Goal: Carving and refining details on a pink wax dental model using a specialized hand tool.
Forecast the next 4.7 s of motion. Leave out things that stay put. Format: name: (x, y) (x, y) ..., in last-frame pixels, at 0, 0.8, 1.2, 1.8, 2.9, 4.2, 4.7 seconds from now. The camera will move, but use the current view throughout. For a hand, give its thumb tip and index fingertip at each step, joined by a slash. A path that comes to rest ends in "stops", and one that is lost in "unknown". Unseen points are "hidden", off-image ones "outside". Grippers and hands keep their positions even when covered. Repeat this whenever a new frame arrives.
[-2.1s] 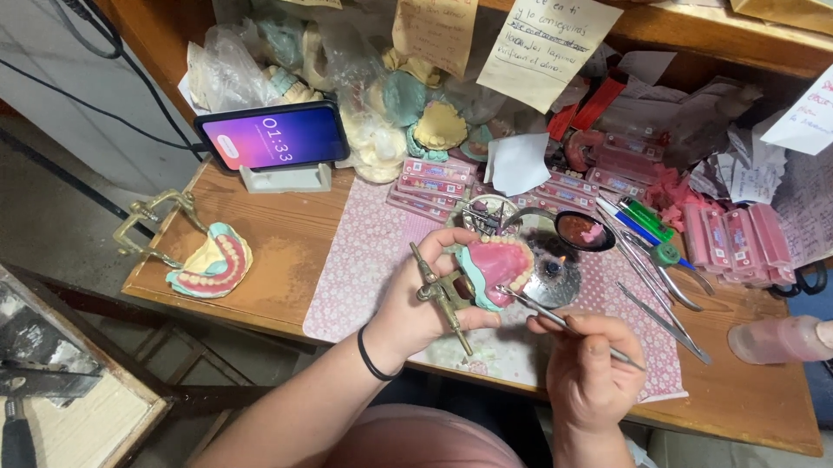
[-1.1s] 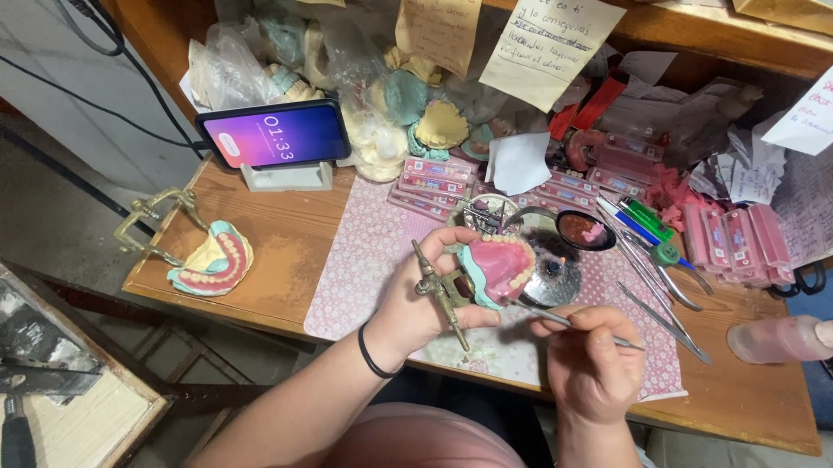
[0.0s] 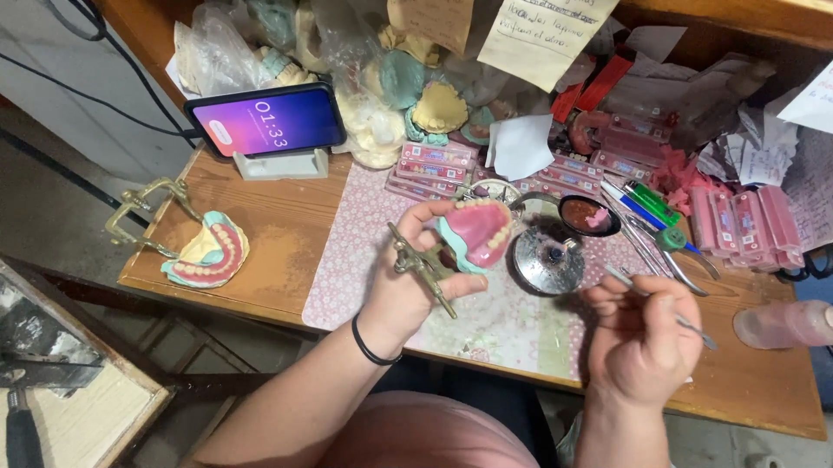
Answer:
pink wax upper denture model on brass articulator arm: (466, 239) (474, 245) (483, 252) (482, 258) (486, 263) (474, 250) (479, 251)
slim metal wax carving tool: (653, 303) (658, 276) (652, 285) (567, 306) (581, 307) (648, 299) (649, 299)
left hand: (484, 287)/(454, 214) (492, 295)/(463, 221) (493, 301)/(471, 231) (490, 304)/(474, 237) (488, 309)/(480, 238) (492, 300)/(461, 221) (494, 298)/(462, 220)
right hand: (661, 291)/(638, 283) (670, 270)/(650, 263) (677, 288)/(650, 276) (588, 315)/(567, 302) (600, 312)/(580, 300) (640, 278)/(625, 278) (643, 283)/(630, 282)

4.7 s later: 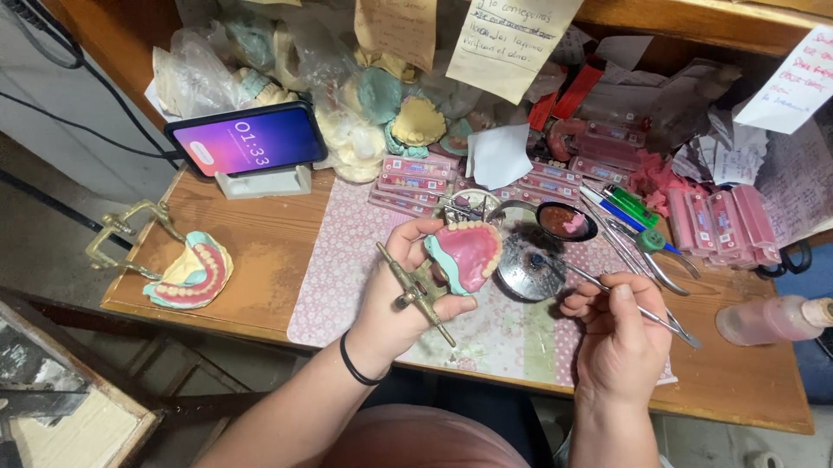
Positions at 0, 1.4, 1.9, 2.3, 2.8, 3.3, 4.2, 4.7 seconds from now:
pink wax upper denture model on brass articulator arm: (457, 260) (458, 262) (457, 264) (459, 264) (459, 264) (459, 264) (464, 273) (468, 278)
slim metal wax carving tool: (626, 300) (561, 334) (551, 328) (532, 342) (536, 348) (546, 347) (542, 325) (553, 319)
left hand: (473, 306)/(439, 231) (471, 313)/(447, 227) (467, 317)/(449, 235) (470, 317)/(451, 236) (471, 315)/(451, 235) (472, 315)/(450, 235) (468, 325)/(459, 242) (467, 329)/(463, 249)
right hand: (619, 285)/(607, 284) (577, 348)/(552, 325) (567, 344)/(545, 322) (541, 357)/(523, 332) (537, 357)/(519, 330) (553, 356)/(534, 332) (562, 338)/(541, 323) (573, 330)/(552, 315)

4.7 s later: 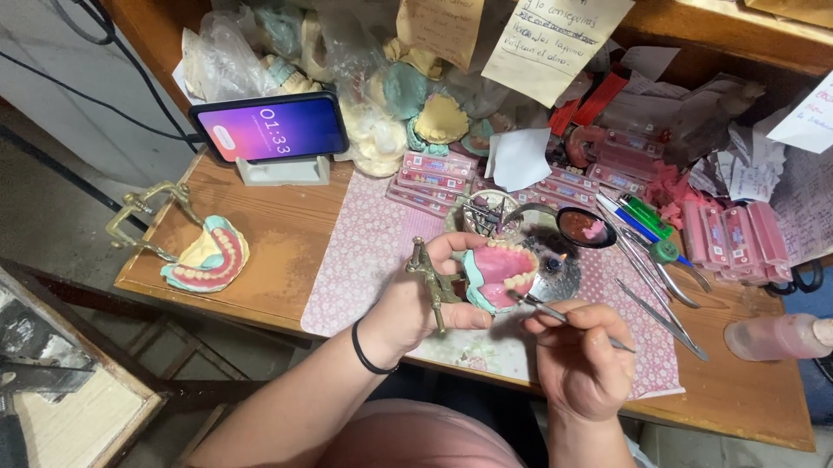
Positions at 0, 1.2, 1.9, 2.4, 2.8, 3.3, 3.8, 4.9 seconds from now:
slim metal wax carving tool: (573, 322) (651, 280) (574, 312) (557, 318) (558, 320) (559, 318) (576, 319) (678, 292)
left hand: (488, 327)/(484, 248) (491, 303)/(485, 257) (485, 305)/(488, 263) (489, 307)/(485, 263) (487, 307)/(485, 263) (483, 308)/(486, 263) (485, 310)/(488, 263) (498, 322)/(481, 242)
right hand: (592, 334)/(572, 318) (663, 273)/(640, 268) (597, 321)/(575, 310) (576, 329)/(555, 316) (580, 330)/(558, 318) (580, 329)/(559, 317) (600, 325)/(577, 315) (689, 289)/(672, 276)

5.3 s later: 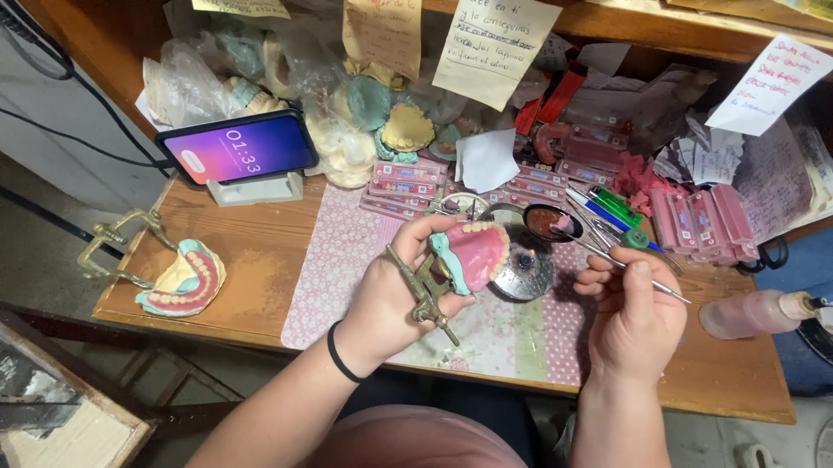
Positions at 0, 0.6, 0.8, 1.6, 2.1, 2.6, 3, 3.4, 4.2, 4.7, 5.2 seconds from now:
pink wax upper denture model on brass articulator arm: (462, 260) (460, 271) (460, 270) (459, 269) (458, 270) (458, 272) (458, 271) (458, 270) (452, 268) (452, 267) (449, 311)
slim metal wax carving tool: (625, 268) (598, 284) (568, 301) (565, 326) (565, 325) (558, 316) (563, 319) (571, 319) (616, 279) (604, 298) (518, 288)
left hand: (469, 305)/(455, 227) (466, 314)/(452, 241) (467, 314)/(451, 242) (465, 311)/(450, 239) (469, 314)/(449, 240) (468, 313)/(450, 241) (467, 315)/(450, 242) (468, 314)/(449, 240) (466, 316)/(446, 236) (462, 315)/(432, 241) (426, 368)/(443, 262)
right hand: (638, 261)/(618, 255) (619, 283)/(593, 276) (588, 302)/(563, 296) (574, 332)/(556, 319) (577, 333)/(559, 321) (569, 318)/(554, 308) (579, 323)/(558, 314) (583, 323)/(566, 313) (627, 279)/(618, 274) (602, 312)/(582, 290) (485, 346)/(513, 310)

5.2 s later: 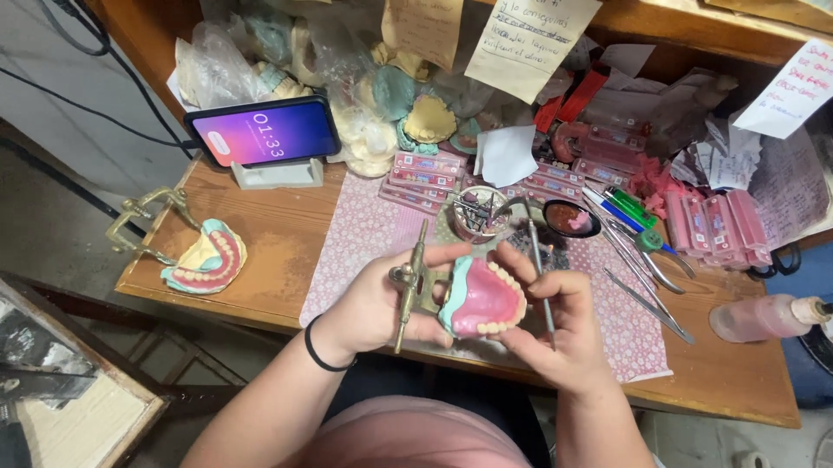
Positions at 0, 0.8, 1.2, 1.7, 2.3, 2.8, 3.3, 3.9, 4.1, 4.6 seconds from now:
pink wax upper denture model on brass articulator arm: (471, 296) (472, 286) (458, 284) (457, 280) (414, 235) (410, 235) stops
slim metal wax carving tool: (540, 277) (545, 292) (539, 296) (587, 334) (603, 293) (602, 302) stops
left hand: (448, 349)/(466, 249) (465, 376)/(458, 259) (478, 338)/(464, 245) (473, 327)/(439, 229) (439, 284)/(378, 190) (430, 275)/(381, 196) stops
right hand: (505, 332)/(534, 297) (471, 332)/(534, 315) (480, 342)/(523, 318) (584, 359)/(584, 321) (609, 304)/(608, 296) (498, 315)/(490, 315) (466, 299)/(468, 299) (468, 303)/(466, 303) (470, 295)/(474, 296) (470, 292)/(475, 294)

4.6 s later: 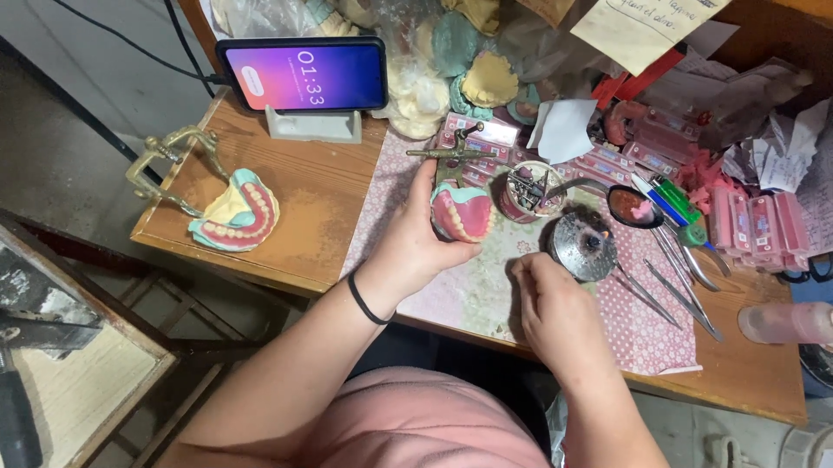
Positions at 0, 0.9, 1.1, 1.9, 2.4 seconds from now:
right hand: (519, 275)/(522, 277) (550, 283)/(546, 275) (548, 278)/(544, 275) (566, 291)/(563, 282) (552, 289)/(552, 278)

